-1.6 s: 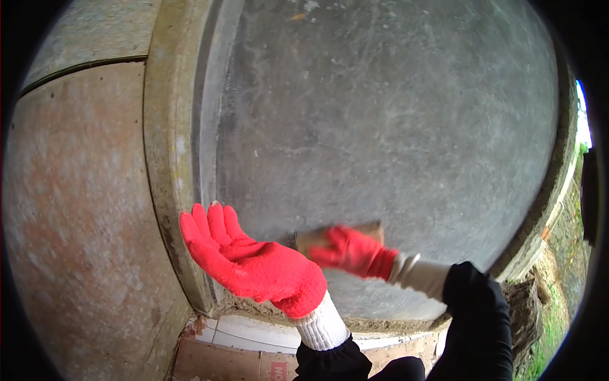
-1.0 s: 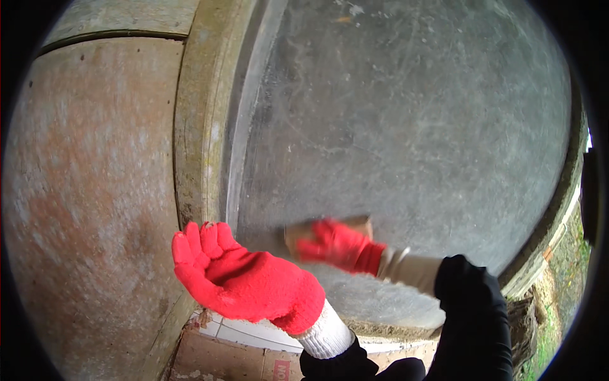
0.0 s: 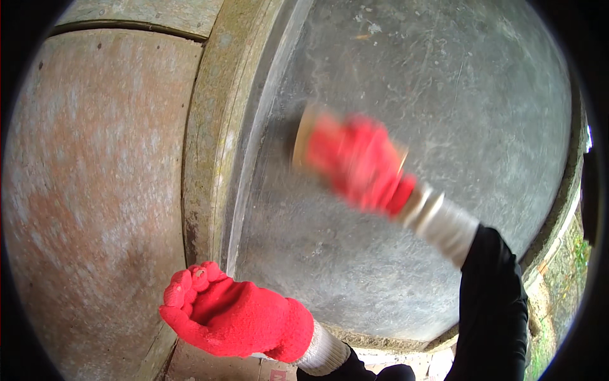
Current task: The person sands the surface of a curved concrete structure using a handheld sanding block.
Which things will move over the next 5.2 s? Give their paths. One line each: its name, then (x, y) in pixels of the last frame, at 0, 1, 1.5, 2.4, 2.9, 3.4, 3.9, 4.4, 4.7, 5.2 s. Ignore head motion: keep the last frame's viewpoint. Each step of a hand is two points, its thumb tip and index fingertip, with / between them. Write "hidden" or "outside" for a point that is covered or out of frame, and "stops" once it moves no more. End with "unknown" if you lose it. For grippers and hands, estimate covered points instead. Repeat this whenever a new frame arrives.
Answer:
wooden sanding block: (348, 157) (383, 51) (316, 253) (397, 35) (321, 244) (321, 212) (353, 118) (364, 127) (313, 257) (386, 64)
left hand: (177, 305)/(176, 274) (173, 313)/(163, 283) (135, 332)/(135, 319) (157, 309)/(148, 285) (134, 333)/(128, 312) (161, 313)/(148, 288) (159, 325)/(158, 307) (127, 308)/(100, 306) (142, 348)/(153, 355) (153, 312)/(169, 310)
right hand: (333, 159)/(325, 132) (361, 67)/(355, 32) (309, 256)/(293, 251) (378, 30)/outside (309, 246)/(298, 235) (312, 196)/(308, 184) (335, 120)/(331, 92) (335, 146)/(337, 115) (302, 270)/(286, 261) (368, 57)/(366, 32)

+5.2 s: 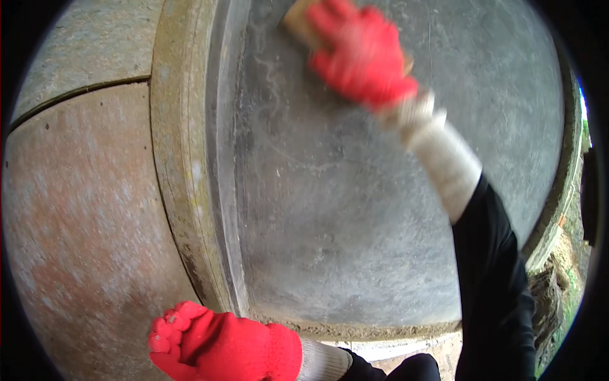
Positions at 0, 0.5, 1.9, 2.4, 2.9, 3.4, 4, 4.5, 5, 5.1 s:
wooden sanding block: (347, 46) (372, 172) (477, 276) (480, 286) (460, 279) (441, 288) (447, 291) (428, 293) (413, 303) (428, 298)
left hand: (160, 344)/(172, 341) (119, 349)/(98, 355) (374, 245)/(344, 205) (429, 237)/(433, 212) (403, 243)/(419, 224) (407, 243)/(420, 222) (408, 244)/(420, 223) unknown
right hand: (326, 44)/(317, 17) (358, 178)/(357, 146) (472, 267)/(489, 272) (478, 278)/(494, 282) (449, 290)/(466, 276) (433, 300)/(442, 292) (437, 300)/(456, 288) (419, 306)/(432, 295) (402, 313)/(414, 303) (419, 311)/(437, 301)

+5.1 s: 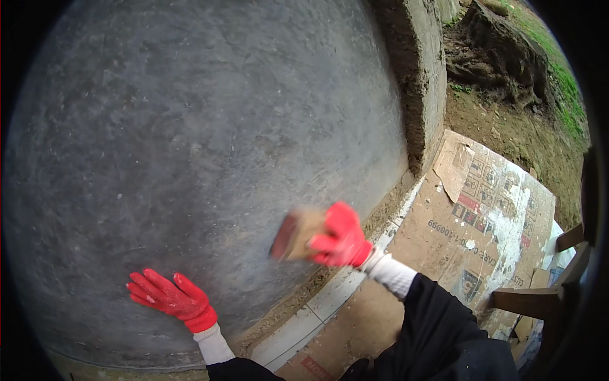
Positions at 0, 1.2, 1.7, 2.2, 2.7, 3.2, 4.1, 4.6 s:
wooden sanding block: (305, 235) (337, 182) (320, 59) outside (335, 34) (372, 93) hidden (377, 153)
left hand: (174, 269)/(145, 261) (171, 273)/(143, 266) (172, 270)/(147, 261) (182, 281)/(140, 278) (228, 211)/(203, 191) (232, 207)/(210, 191) (226, 217)/(205, 204) (221, 219)/(196, 199)
right hand: (317, 249)/(314, 236) (327, 210)/(345, 177) (301, 95)/(333, 34) outside (326, 76)/(337, 18) (362, 131)/(372, 84) unknown

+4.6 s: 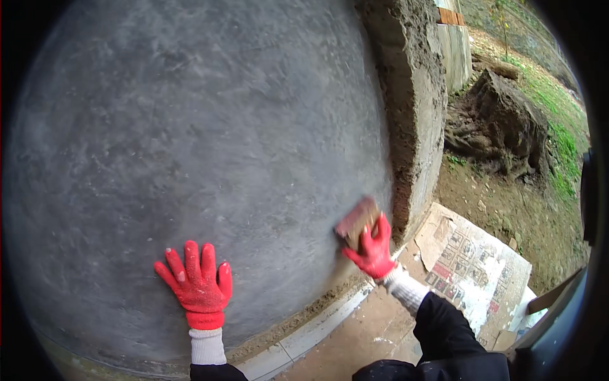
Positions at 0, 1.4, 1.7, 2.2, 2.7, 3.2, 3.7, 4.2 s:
wooden sanding block: (360, 226) (355, 190) (356, 162) (351, 120) (341, 156) (362, 231) (363, 229) (266, 153)
left hand: (219, 262)/(201, 243) (208, 260)/(182, 239) (205, 263)/(180, 241) (205, 261)/(182, 239) (205, 262)/(181, 240) (211, 260)/(187, 238) (209, 259)/(185, 236) (215, 285)/(179, 264)
right hand: (345, 249)/(361, 222) (344, 225)/(363, 191) (336, 203)/(361, 166) (332, 165)/(358, 120) (330, 203)/(346, 163) (345, 254)/(362, 228) (345, 254)/(361, 228) (276, 205)/(276, 169)

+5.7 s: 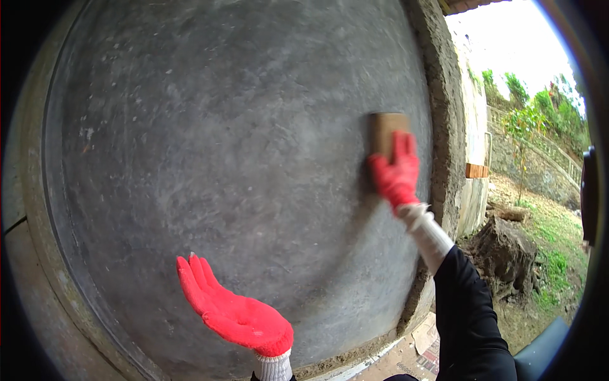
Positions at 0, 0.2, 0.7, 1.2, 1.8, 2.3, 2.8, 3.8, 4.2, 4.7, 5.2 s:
wooden sanding block: (391, 148) (382, 133) (407, 128) (361, 118) (358, 113) (313, 226) (309, 251) (337, 285) (405, 269) (391, 244) (343, 253)
left hand: (226, 327)/(184, 266) (224, 320)/(190, 262) (238, 315)/(210, 260) (252, 299)/(229, 256) (263, 292)/(246, 253) (258, 294)/(239, 253) (247, 299)/(234, 259) (276, 322)/(234, 276) (299, 322)/(260, 270) (334, 309)/(300, 259) (350, 291)/(336, 269)
right hand: (373, 157)/(393, 135) (357, 141)/(379, 117) (387, 118)/(412, 107) (349, 127)/(368, 97) (350, 123)/(366, 92) (325, 240)/(309, 218) (318, 264)/(314, 237) (333, 309)/(342, 292) (385, 268)/(411, 256) (373, 259)/(394, 241) (353, 276)/(362, 251)

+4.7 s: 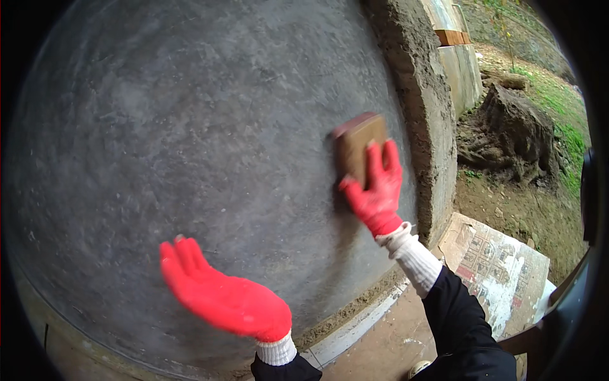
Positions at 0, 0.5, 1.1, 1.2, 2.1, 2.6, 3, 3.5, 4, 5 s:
wooden sanding block: (362, 155) (289, 196) (276, 223) (276, 234) (216, 229) (123, 165) (175, 248) (206, 305) (213, 309) (142, 265)
left hand: (224, 326)/(165, 265) (325, 238)/(289, 219) (287, 229)/(255, 204) (284, 242)/(251, 219) (251, 238)/(200, 230) (160, 163)/(104, 161) (207, 248)/(152, 242) (225, 295)/(185, 299) (228, 297)/(186, 300) (172, 263)/(126, 269)
right hand: (344, 183)/(364, 150) (315, 222)/(311, 185) (342, 177)/(334, 155) (345, 175)/(337, 153) (343, 177)/(334, 157) (328, 197)/(317, 176) (325, 203)/(312, 183) (318, 200)/(311, 181) (324, 192)/(315, 178) (328, 196)/(318, 193)

